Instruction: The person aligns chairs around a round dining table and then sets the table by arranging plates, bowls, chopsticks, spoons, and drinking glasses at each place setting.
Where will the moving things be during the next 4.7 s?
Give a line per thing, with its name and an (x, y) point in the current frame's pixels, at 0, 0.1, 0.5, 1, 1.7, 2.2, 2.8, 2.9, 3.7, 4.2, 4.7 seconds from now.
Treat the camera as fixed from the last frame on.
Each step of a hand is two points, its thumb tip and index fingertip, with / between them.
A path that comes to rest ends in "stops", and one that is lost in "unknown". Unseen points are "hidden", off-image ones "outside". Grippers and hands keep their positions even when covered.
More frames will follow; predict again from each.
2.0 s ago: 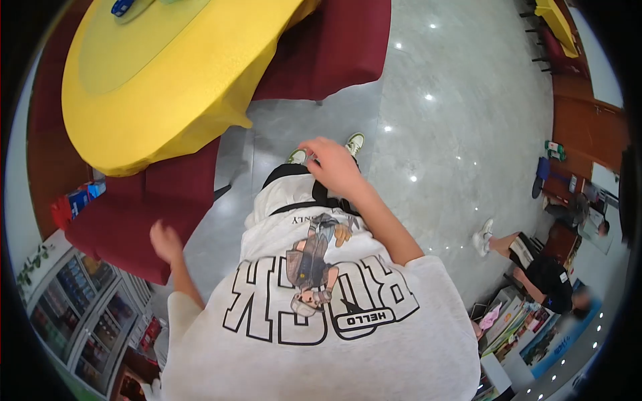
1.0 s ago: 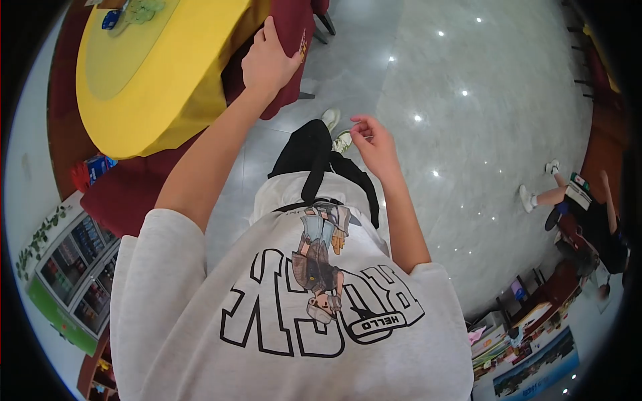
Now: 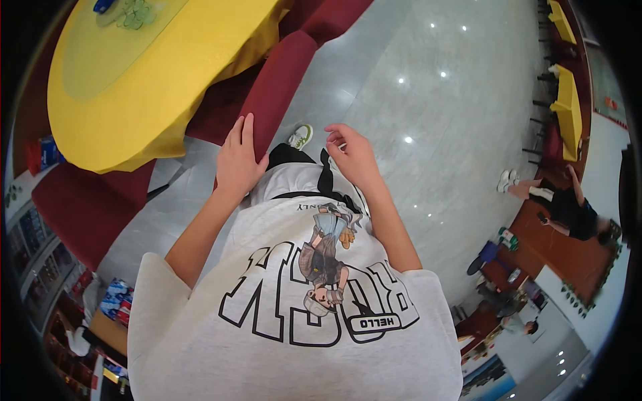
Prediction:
dark red covered chair: (256, 100) (257, 105) (256, 109) (253, 117) (268, 125) (272, 122) (280, 108) stops
dark red covered chair: (331, 15) (331, 15) (331, 15) (331, 15) (331, 15) (331, 15) (331, 15) (331, 15) (327, 3) (343, 15) (355, 12)
left hand: (263, 153)/(248, 113) (262, 154)/(247, 114) (264, 150)/(243, 113) (264, 156)/(252, 129) (327, 119)/(307, 89) (342, 66)/(328, 59) (331, 66)/(322, 59) (322, 67)/(313, 65) (353, 10)/outside (370, 25)/(359, 8) outside
right hand: (330, 144)/(328, 129) (321, 138)/(318, 121) (292, 78)/(268, 66) (287, 87)/(281, 87) (373, 100)/(358, 89) (422, 107)/(415, 102) (425, 44)/(418, 37) (422, 18)/(416, 4) outside outside outside

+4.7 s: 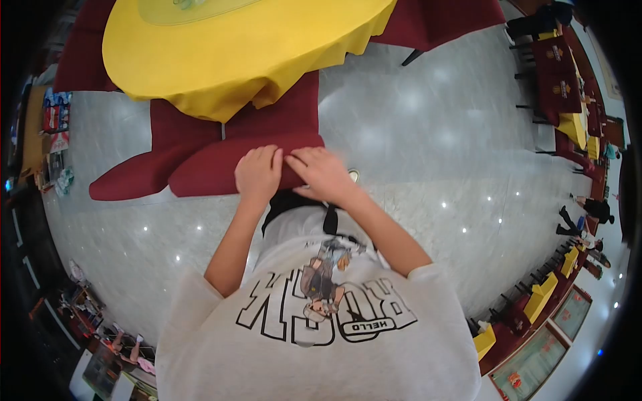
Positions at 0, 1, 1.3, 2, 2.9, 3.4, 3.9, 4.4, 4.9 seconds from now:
dark red covered chair: (256, 150) (266, 140) (242, 137) stops
left hand: (277, 152)/(271, 147) (250, 154)/(250, 152) (250, 166)/(254, 159) (260, 162)/(259, 152) (266, 152)/(236, 161) outside outside outside outside
right hand: (299, 189)/(290, 159) (311, 180)/(303, 164) (326, 185)/(302, 167) (334, 101)/(325, 100) (359, 5)/(355, 7) outside outside outside outside

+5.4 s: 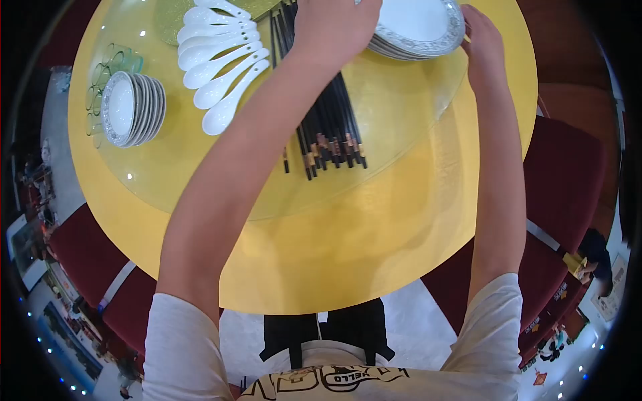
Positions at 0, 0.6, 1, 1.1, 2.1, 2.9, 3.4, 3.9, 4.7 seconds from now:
white plate with patterned rim: (416, 20) (395, 18) (396, 20) (395, 20) (399, 16) (376, 204) (221, 287) (201, 249) (99, 190)
left hand: outside outside outside outside outside (337, 213)/(308, 171) (218, 282)/(211, 265) (188, 243)/(190, 233) (112, 191)/(120, 187)
right hand: (472, 14)/(466, 7) (437, 12)/(426, 3) (436, 14)/(426, 6) (435, 14)/(424, 5) (433, 12)/(427, 9) (426, 209)/(423, 171) (256, 268)/(257, 245) (236, 241)/(245, 218) (240, 239)/(248, 219)

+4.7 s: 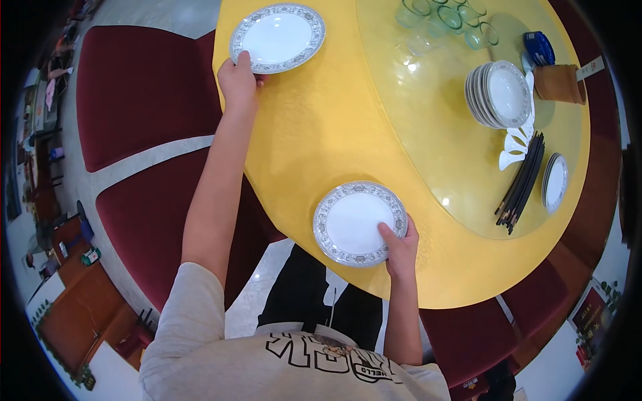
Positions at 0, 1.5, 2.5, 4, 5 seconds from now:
white plate with patterned rim: (278, 38) (177, 26) stops
white plate with patterned rim: (359, 223) (305, 158) (198, 137) stops
white plate with patterned rim: hidden (372, 248) (458, 297) (503, 280) (503, 280)
white plate with patterned rim: hidden hidden (449, 330) (547, 278) (552, 243)
left hand: (242, 51)/(254, 57) (275, 181)/(277, 183) (465, 277)/(458, 270) (492, 285)/(492, 277) (348, 235)/(353, 227)
right hand: (380, 224)/(389, 209) (387, 249)/(393, 231) (441, 318)/(448, 307) (530, 280)/(527, 277) (535, 273)/(527, 274)

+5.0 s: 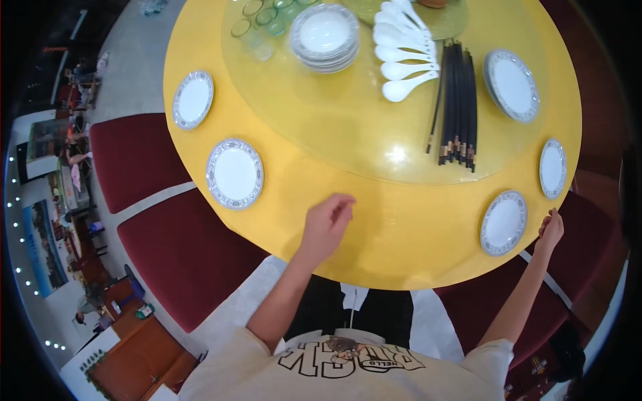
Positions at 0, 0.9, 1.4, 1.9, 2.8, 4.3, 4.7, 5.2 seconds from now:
small white bowl with patterned rim: (325, 32) (342, 32) (347, 33) (332, 21) (228, 154) (190, 103) stops
small white bowl with patterned rim: hidden hidden hidden hidden (271, 186) (253, 196) (250, 203) (225, 198)
left hand: (348, 208)/(350, 201) (340, 70)/(309, 21) (343, 71)/(311, 18) (343, 85)/(303, 3) (215, 155)/(210, 143) (214, 184)/(214, 177) (216, 193)/(210, 185) (196, 193)/(195, 192)
right hand: (554, 207)/(548, 211) (366, 20)/(373, 24) (374, 28)/(376, 32) (378, 18)/(398, 7) (252, 164)/(261, 144) (249, 191)/(254, 166) (244, 202)/(251, 175) (264, 225)/(275, 197)

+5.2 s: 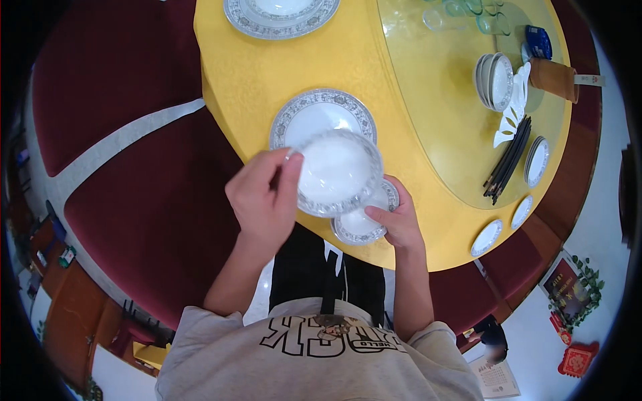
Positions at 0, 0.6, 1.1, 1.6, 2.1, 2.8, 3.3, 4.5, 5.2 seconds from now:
small white bowl with patterned rim: (334, 172) (322, 143) (330, 148) stops
small white bowl with patterned rim: (365, 213) (381, 217) (409, 233) (463, 262) (475, 251) (479, 232) (490, 239) stops
small white bowl with patterned rim: hidden hidden hidden hidden (483, 270) (487, 266) (500, 264) (525, 217) (525, 217)
left hand: (302, 159)/(295, 156) (297, 140)/(287, 137) (385, 187)/(381, 171) (476, 259)/(482, 253) (490, 246)/(490, 242) (494, 229)/(494, 224) (504, 253)/(503, 250) (523, 213)/(523, 207) (502, 179)/(503, 156)
right hand: (363, 212)/(370, 176) (379, 215)/(389, 186) (417, 234)/(426, 211) (471, 264)/(478, 252) (483, 265)/(482, 256) (488, 264)/(486, 256) (501, 265)/(501, 256) (493, 264)/(495, 259) (505, 192)/(514, 184)

